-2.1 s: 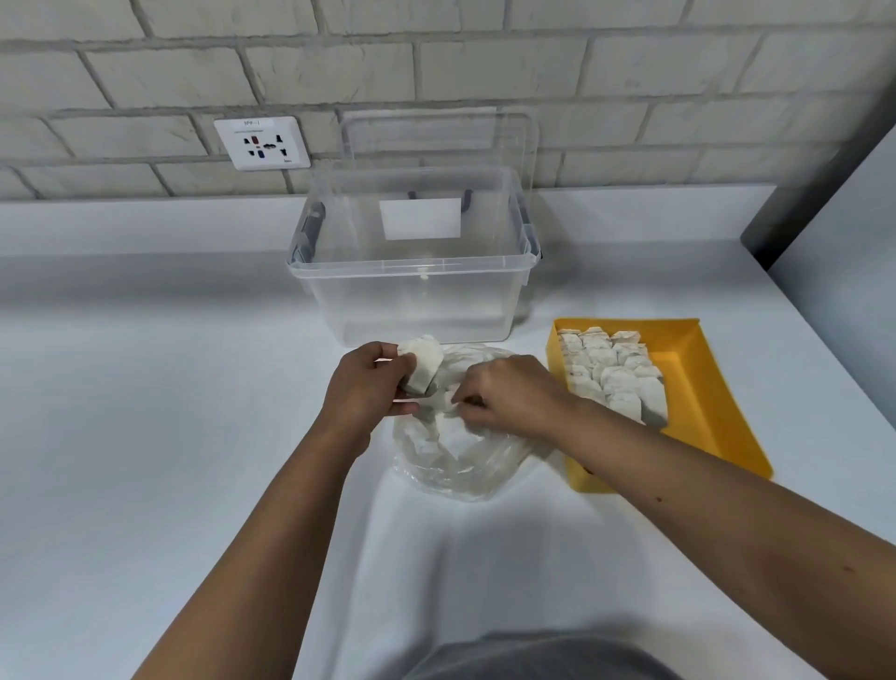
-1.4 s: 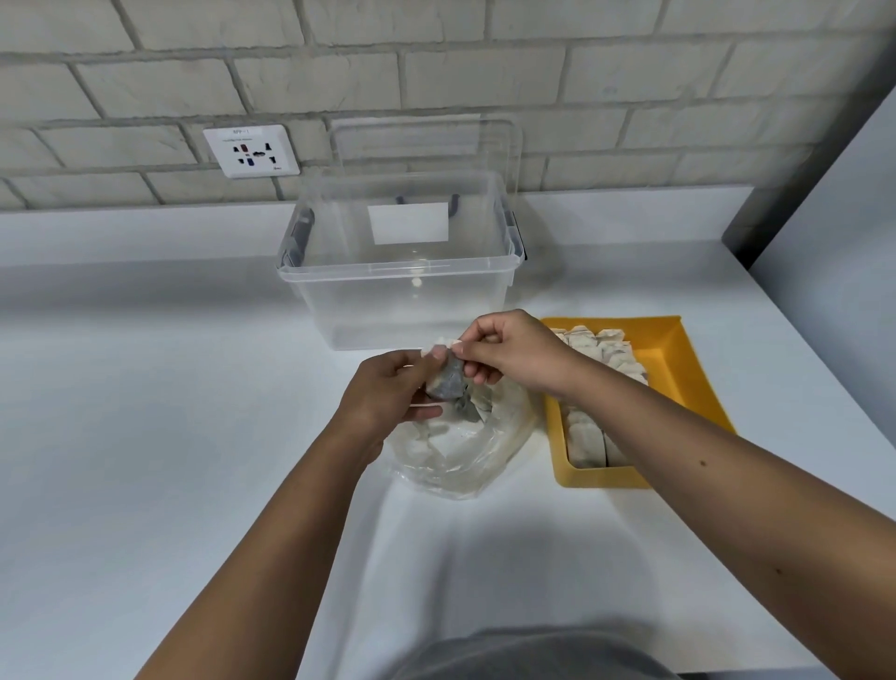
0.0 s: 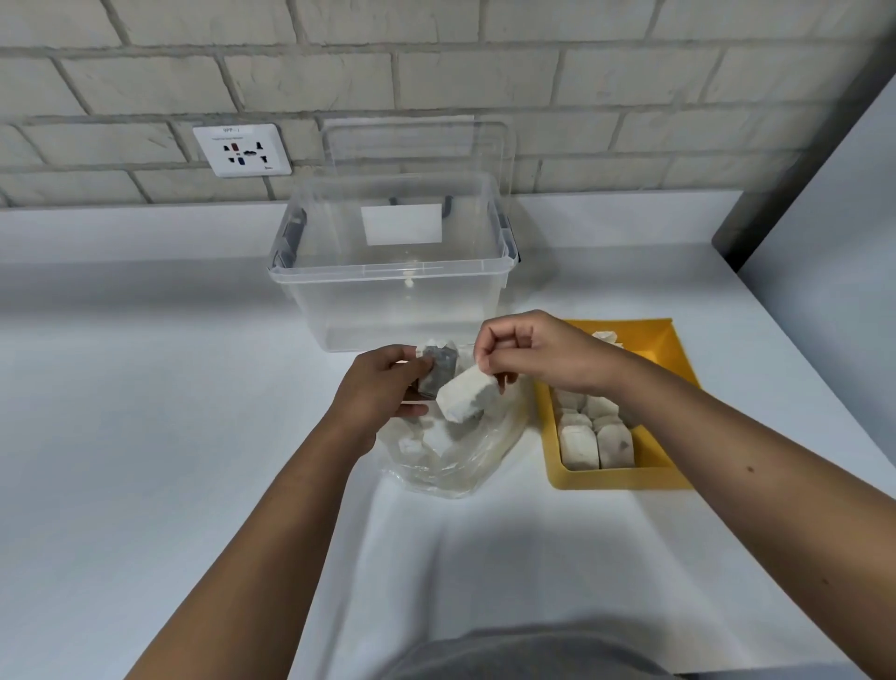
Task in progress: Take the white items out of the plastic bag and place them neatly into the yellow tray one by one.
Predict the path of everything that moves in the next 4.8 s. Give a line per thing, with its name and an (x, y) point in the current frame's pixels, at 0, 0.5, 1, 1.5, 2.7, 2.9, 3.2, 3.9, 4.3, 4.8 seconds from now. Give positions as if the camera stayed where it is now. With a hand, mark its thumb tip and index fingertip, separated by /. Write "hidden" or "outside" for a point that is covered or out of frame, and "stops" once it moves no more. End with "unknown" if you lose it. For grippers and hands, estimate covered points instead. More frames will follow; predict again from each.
gray-faced tea bag: (437, 369) hidden hidden hidden hidden hidden hidden hidden (580, 371) (574, 375)
white tea bag: (466, 394) (444, 392) (429, 380) (423, 374) (555, 374) (565, 374) (571, 376) (588, 380) (652, 374) (639, 425)
white tea bag: hidden hidden (464, 391) (464, 388) (641, 331) (655, 392) (637, 410) (649, 406) (659, 403) (659, 403)
left hand: (428, 359)/(431, 365) (441, 386)/(441, 377) (418, 372)/(418, 366) (407, 361)/(409, 360) (552, 362)/(550, 358) (561, 361)/(559, 360) (565, 362)/(560, 365) (580, 361)/(567, 369) (580, 367)/(565, 374) (574, 367)/(560, 375)
right hand: (482, 365)/(479, 371) (451, 360)/(453, 366) (469, 401)/(479, 395) (473, 385)/(473, 388) (652, 336)/(655, 326) (668, 394)/(673, 394) (647, 411)/(653, 416) (601, 409)/(596, 371) (650, 375)/(660, 367) (650, 415)/(647, 412)

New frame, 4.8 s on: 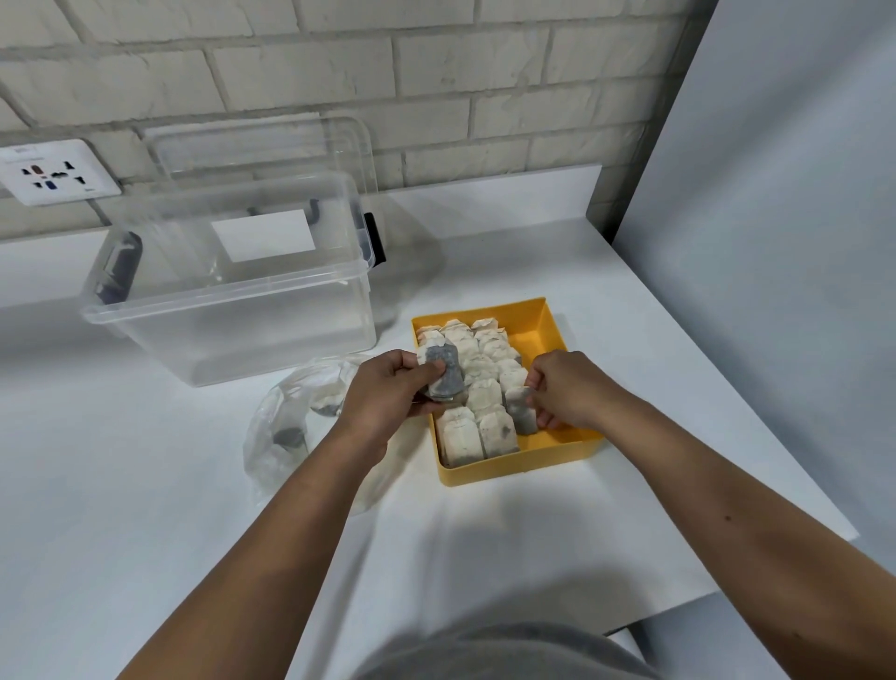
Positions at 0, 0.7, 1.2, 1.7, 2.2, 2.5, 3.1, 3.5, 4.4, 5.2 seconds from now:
clear plastic bag: (311, 430) (311, 430) (311, 430) (311, 430) (311, 430) (311, 430) (311, 430) (311, 430) (311, 430) (333, 450)
white tea bag: hidden hidden hidden hidden hidden (473, 371) (464, 366) (485, 368) (530, 426) (526, 424)
white tea bag: hidden hidden (462, 369) (461, 376) (476, 372) (516, 380) (525, 413) (524, 409) (524, 409) hidden
gray-faced tea bag: (442, 372) (485, 382) (544, 406) (525, 415) (529, 422) (529, 422) hidden hidden hidden hidden
left hand: (443, 364)/(428, 374) (486, 376)/(465, 374) (462, 360)/(454, 370) (456, 369)/(448, 379) (467, 365)/(477, 373) (466, 363)/(471, 367) (459, 371)/(453, 374) (475, 367)/(468, 372) (423, 361)/(427, 365) (305, 451)/(294, 401)
right hand: (531, 396)/(528, 393) (496, 365)/(503, 357) (547, 391)/(557, 388) (524, 397)/(534, 396) (502, 377)/(489, 358) (522, 379)/(530, 376) (534, 414)/(541, 402) (505, 379)/(511, 355) (529, 424)/(549, 416) (328, 443)/(312, 428)

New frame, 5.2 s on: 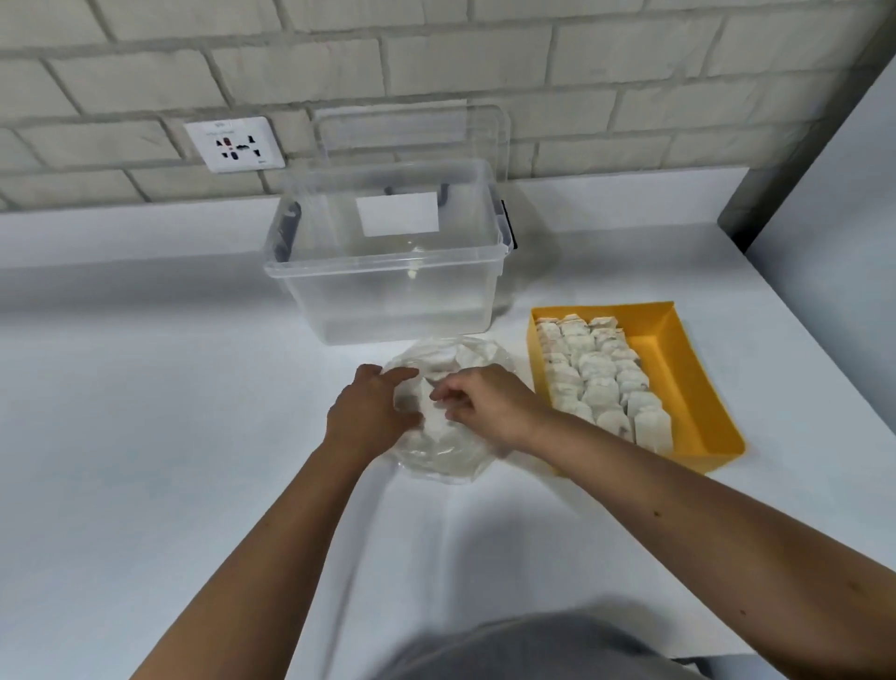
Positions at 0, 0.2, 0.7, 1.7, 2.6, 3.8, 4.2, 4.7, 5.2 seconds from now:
white tea bag: hidden hidden hidden (436, 375) (412, 350) (422, 382) (418, 390) (441, 372) (426, 374)
white tea bag: hidden hidden hidden (467, 387) (471, 366) (452, 378) (452, 375) (449, 387) hidden
left hand: (423, 417)/(415, 370) (398, 421)/(405, 361) (400, 411)/(413, 355) (431, 363)/(422, 367) (401, 339)/(398, 357) (405, 378)/(405, 394) (397, 384)/(394, 402) (429, 344)/(448, 376) (408, 359)/(407, 363)
right hand: (447, 413)/(432, 397) (439, 417)/(425, 398) (417, 428)/(422, 403) (465, 371)/(471, 396) (470, 362)/(467, 361) (460, 371)/(462, 373) (457, 375)/(465, 381) (463, 381)/(453, 373) (473, 391)/(460, 389)

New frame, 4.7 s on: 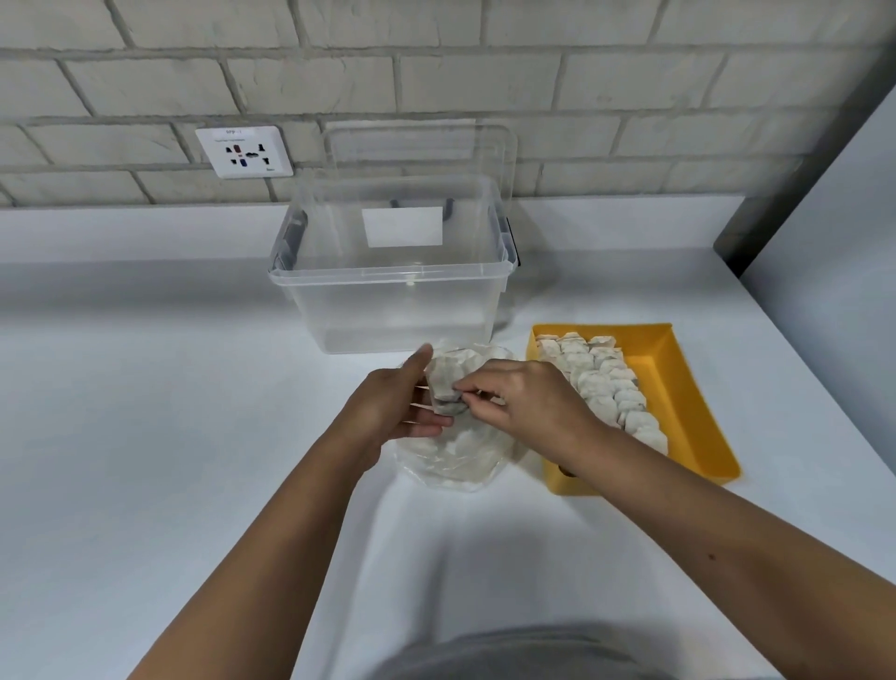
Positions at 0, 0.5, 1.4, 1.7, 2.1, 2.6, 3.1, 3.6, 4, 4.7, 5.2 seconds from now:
white tea bag: (442, 386) (427, 386) (417, 387) (416, 387) (419, 349) hidden hidden hidden hidden hidden hidden
white tea bag: hidden hidden (447, 391) (444, 395) (471, 379) (461, 366) (414, 363) (415, 365) (455, 356) (579, 374) (566, 373)
white tea bag: hidden hidden hidden hidden (450, 409) (451, 403) (452, 398) (449, 400) (497, 369) (658, 375) (642, 360)
left hand: (432, 357)/(449, 389) (410, 372)/(408, 375) (398, 375)/(402, 390) (396, 375)/(399, 395) (406, 341)/(404, 360) (448, 352)/(459, 370) (404, 359)/(409, 365) (404, 360)/(405, 370) (446, 349)/(444, 362) (576, 356)/(565, 369) (564, 355)/(550, 372)
right hand: (465, 396)/(455, 387) (472, 405)/(459, 403) (471, 394)/(451, 376) (450, 393)/(440, 383) (480, 371)/(478, 373) (461, 369)/(458, 333) (476, 374)/(462, 377) (454, 390)/(464, 389) (501, 364)/(512, 362) (652, 359)/(652, 358) (650, 335)/(640, 339)

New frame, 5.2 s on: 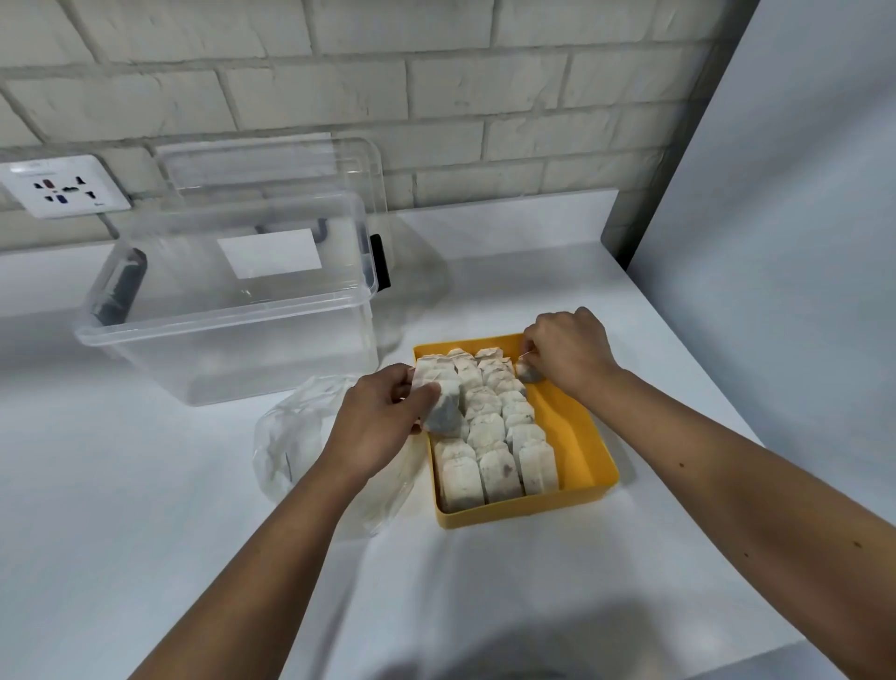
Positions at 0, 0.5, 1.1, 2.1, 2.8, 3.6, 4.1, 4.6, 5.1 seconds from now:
white tea bag: (438, 400) (460, 397) (538, 361) (529, 363) hidden hidden (529, 363) stops
white tea bag: hidden hidden (453, 395) (455, 391) (463, 408) (471, 401) (542, 349) (535, 381) (538, 383)
left hand: (433, 382)/(423, 401) (458, 390)/(458, 396) (456, 385)/(449, 400) (451, 383)/(458, 395) (463, 388)/(472, 397) (462, 385)/(470, 382) (464, 397)/(467, 391) stops
right hand: (533, 342)/(526, 346) (474, 372)/(480, 366) (547, 351)/(559, 350) (519, 345)/(530, 333) (477, 378)/(482, 373) (492, 372)/(483, 375) (543, 329)/(547, 332) (541, 355)/(544, 352) (502, 363)/(506, 355)

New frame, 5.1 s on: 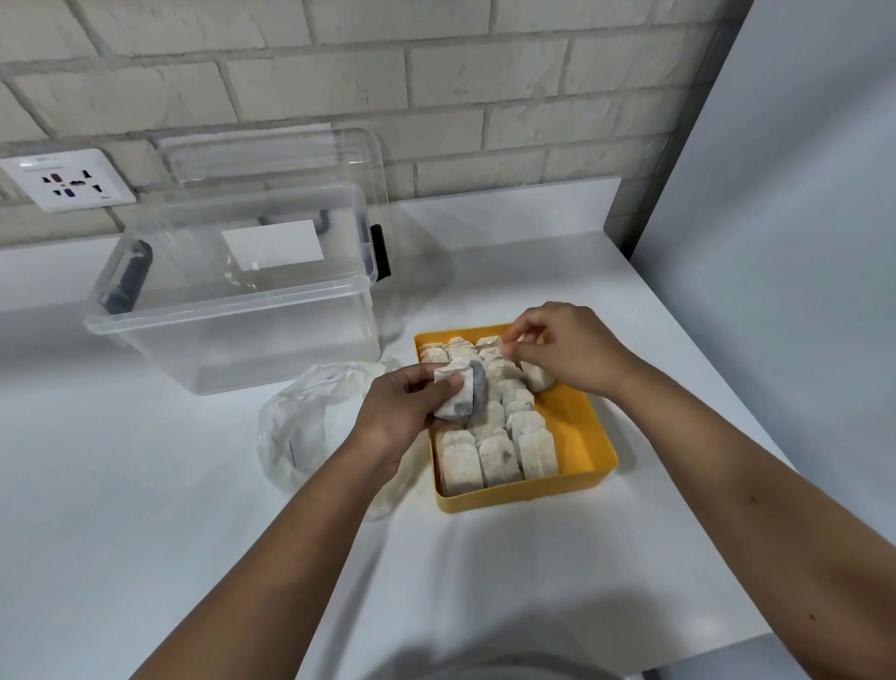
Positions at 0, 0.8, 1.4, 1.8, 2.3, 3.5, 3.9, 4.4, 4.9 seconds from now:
clear plastic bag: (325, 435) (325, 435) (325, 435) (325, 435) (325, 435) (325, 435) (330, 451) (338, 450) (345, 460)
white tea bag: hidden (465, 390) (481, 388) (540, 381) (546, 388) (535, 393) stops
white tea bag: (459, 390) (543, 388) (543, 387) hidden hidden hidden hidden hidden hidden
white tea bag: hidden hidden hidden (372, 398) (372, 398) (372, 398) (362, 399) (352, 397) (341, 395)
left hand: (462, 378)/(462, 374) (459, 368)/(464, 379) (470, 370)/(470, 371) (486, 365)/(490, 366) (468, 375)/(474, 373) (349, 419)/(359, 405) (326, 424)/(343, 379) (325, 426)/(339, 397) (328, 370)/(351, 406)
right hand: (501, 350)/(506, 342) (540, 364)/(552, 364) (513, 380)/(515, 346) (538, 369)/(547, 365) (539, 363)/(550, 359) (377, 414)/(372, 418) (377, 387)/(382, 402) (365, 381)/(365, 402) (345, 384)/(344, 384)

